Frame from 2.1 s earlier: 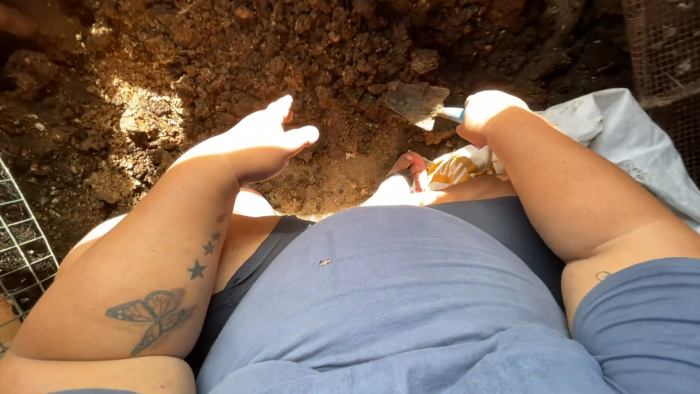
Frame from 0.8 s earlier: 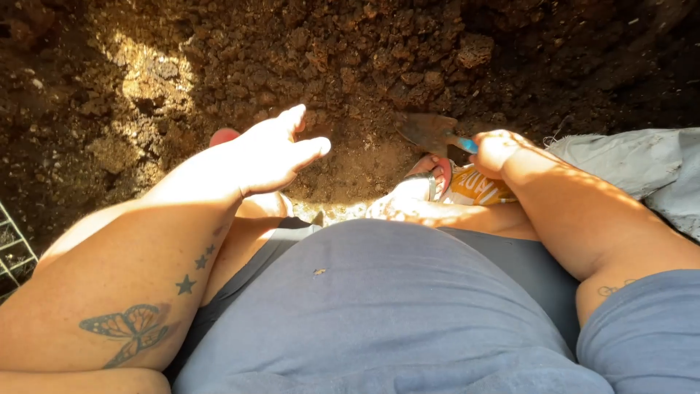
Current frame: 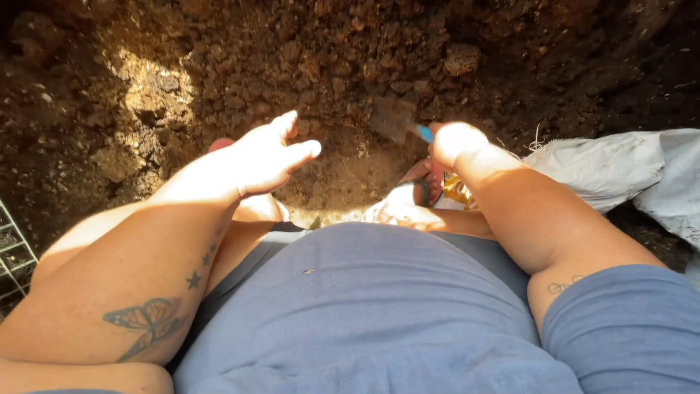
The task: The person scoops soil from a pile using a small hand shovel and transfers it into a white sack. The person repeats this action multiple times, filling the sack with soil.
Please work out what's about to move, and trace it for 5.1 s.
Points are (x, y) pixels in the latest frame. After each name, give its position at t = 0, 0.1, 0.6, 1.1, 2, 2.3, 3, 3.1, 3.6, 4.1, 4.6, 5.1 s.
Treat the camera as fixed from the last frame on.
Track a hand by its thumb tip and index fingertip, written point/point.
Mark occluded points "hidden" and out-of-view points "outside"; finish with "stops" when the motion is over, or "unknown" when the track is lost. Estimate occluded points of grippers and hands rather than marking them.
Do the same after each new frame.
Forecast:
blue-handled hand shovel: (407, 125) (414, 142) (398, 137) (386, 140) (418, 143) (430, 151) (357, 148) (353, 148) (342, 135) (389, 137) (375, 121) (348, 101)
left hand: (317, 150)/(291, 117) (310, 149)/(284, 117) (306, 140)/(281, 111) (301, 148)/(278, 118) (286, 176)/(258, 132) (282, 156)/(257, 120) (283, 151)/(257, 124) (282, 152)/(255, 127) (286, 157)/(259, 125) (299, 153)/(276, 114) (290, 156)/(270, 121) (283, 154)/(257, 120)
right hand: (432, 146)/(434, 135) (443, 161)/(446, 150) (416, 162)/(423, 154) (396, 163)/(406, 176) (454, 169)/(460, 153) (451, 171)/(460, 158) (372, 168)/(375, 179) (370, 167)/(376, 176) (356, 154)/(358, 167) (409, 169)/(415, 181) (381, 160)/(398, 171) (365, 129)/(369, 140)

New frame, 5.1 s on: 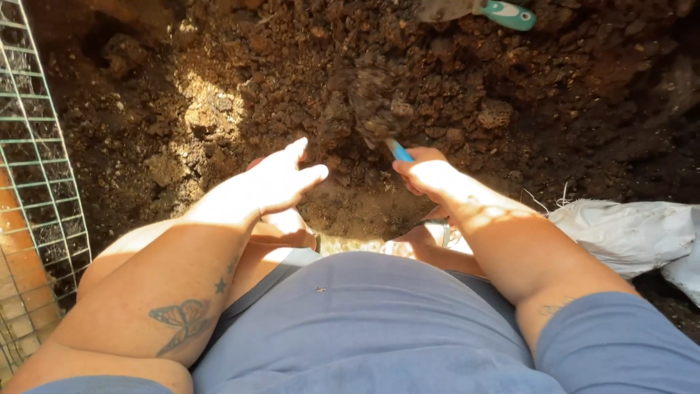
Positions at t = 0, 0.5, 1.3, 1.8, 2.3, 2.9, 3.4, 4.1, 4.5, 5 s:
blue-handled hand shovel: (386, 137) (428, 125) (687, 264) outside (687, 369) outside outside outside (532, 163) (418, 173)
left hand: (325, 178)/(303, 145) (340, 183)/(323, 141) (352, 220)/(341, 161) (348, 234)/(337, 173) (341, 233)/(328, 173) (342, 235)/(331, 174) (340, 237)/(328, 179) (336, 226)/(321, 167) (328, 221)/(312, 171) (315, 187)/(301, 144)
right hand: (398, 164)/(400, 175) (436, 162)/(441, 174) (657, 288)/(659, 298) outside/(687, 390) outside outside outside outside (541, 221)/(545, 213) (439, 216)/(459, 200)

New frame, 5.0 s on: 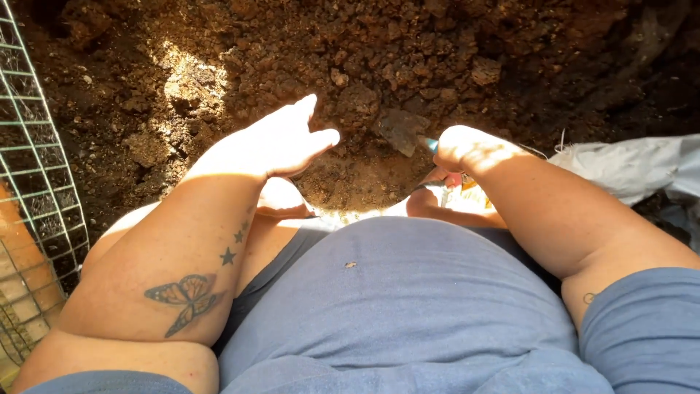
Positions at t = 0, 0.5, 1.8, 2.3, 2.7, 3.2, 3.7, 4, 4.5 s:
blue-handled hand shovel: (413, 136) (378, 133) (449, 90) (574, 136) outside (699, 297) outside (678, 269) outside
left hand: (332, 136)/(309, 98) (327, 131)/(302, 98) (349, 149)/(326, 106) (372, 174)/(344, 117) (372, 180)/(353, 120) (362, 183)/(345, 126) (363, 186)/(347, 131) (357, 185)/(342, 128) (356, 190)/(339, 135)
right hand: (437, 176)/(455, 159) (390, 155)/(401, 172) (465, 133)/(470, 137) (576, 186)/(581, 178) outside (665, 361)/outside outside (669, 318)/(685, 282) outside

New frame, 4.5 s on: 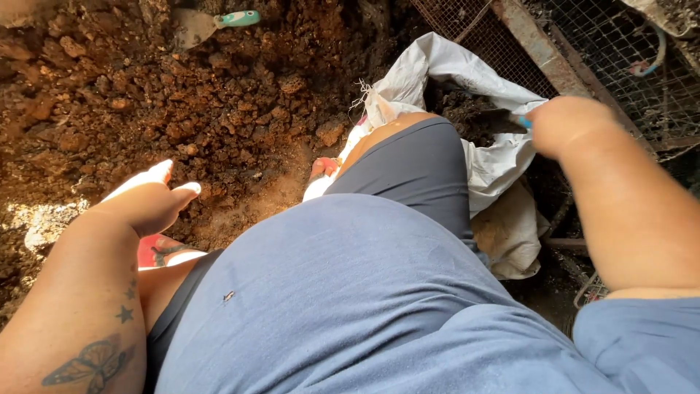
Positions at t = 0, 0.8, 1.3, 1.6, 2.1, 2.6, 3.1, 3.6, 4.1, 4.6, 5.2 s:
blue-handled hand shovel: (510, 119) (515, 115) (517, 119) (490, 120) (482, 120) (495, 45) (306, 112) (306, 142) (282, 151) (291, 120) (271, 127)
left hand: (197, 186)/(168, 163) (200, 190)/(172, 168) (199, 188)/(172, 165) (204, 187)/(177, 164) (202, 188)/(176, 166) (172, 174)/(143, 156) (164, 166)/(135, 159) (165, 168)/(143, 164) (177, 176)/(152, 172) (184, 172)/(163, 173) (194, 176)/(175, 175)
right hand: (557, 130)/(521, 118) (556, 130)/(537, 135) (554, 132)/(539, 136) (521, 138)/(489, 118) (509, 146)/(507, 147) (517, 85)/(525, 70) (333, 121)/(349, 107) (325, 145)/(341, 136) (293, 161)/(318, 160) (316, 127)/(333, 126) (284, 139)/(301, 148)

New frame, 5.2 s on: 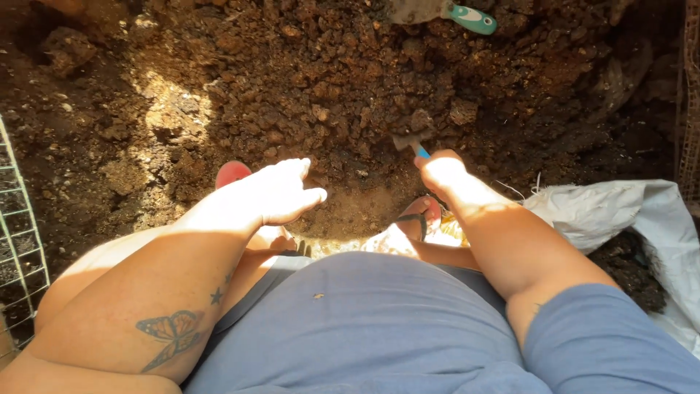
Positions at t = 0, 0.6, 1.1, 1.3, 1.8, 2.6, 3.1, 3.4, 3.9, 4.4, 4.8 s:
blue-handled hand shovel: (413, 141) (411, 136) (389, 103) (394, 123) (445, 129) outside (622, 332) (678, 350) outside (446, 139) (403, 204)
left hand: (322, 195)/(303, 163) (323, 192)/(303, 158) (328, 199)/(312, 158) (335, 208)/(319, 172) (341, 230)/(323, 193) (338, 235)/(328, 186) (330, 238)/(318, 189) (323, 242)/(310, 192) (317, 228)/(297, 168) (283, 222)/(252, 184) (274, 203)/(248, 156)
right hand: (416, 163)/(426, 182) (416, 165)/(425, 174) (400, 134)/(408, 146) (411, 150)/(420, 167) (458, 170)/(457, 186) outside (605, 366)/(622, 361) (640, 393)/(671, 393) (661, 320)/(686, 316) (467, 192)/(491, 196) (423, 215)/(447, 225)

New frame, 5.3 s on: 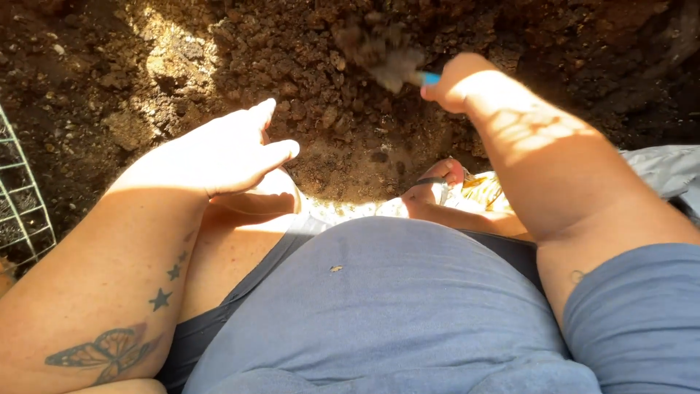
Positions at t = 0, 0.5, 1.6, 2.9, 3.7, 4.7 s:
blue-handled hand shovel: (407, 72) (461, 146) (428, 84) (402, 101) (381, 85) (345, 78)
white sack: (662, 181) (662, 181) (662, 181) (662, 181) (656, 246) (680, 342)
left hand: (294, 146)/(269, 101) (305, 151)/(285, 103) (308, 146)/(289, 101) (392, 136)/(379, 139) (393, 103)/(391, 110) (339, 124)/(358, 98)
right hand: (419, 91)/(455, 97) (483, 157)/(509, 148) (450, 97)/(478, 113) (410, 165)/(419, 167) (617, 311)/(649, 306) outside

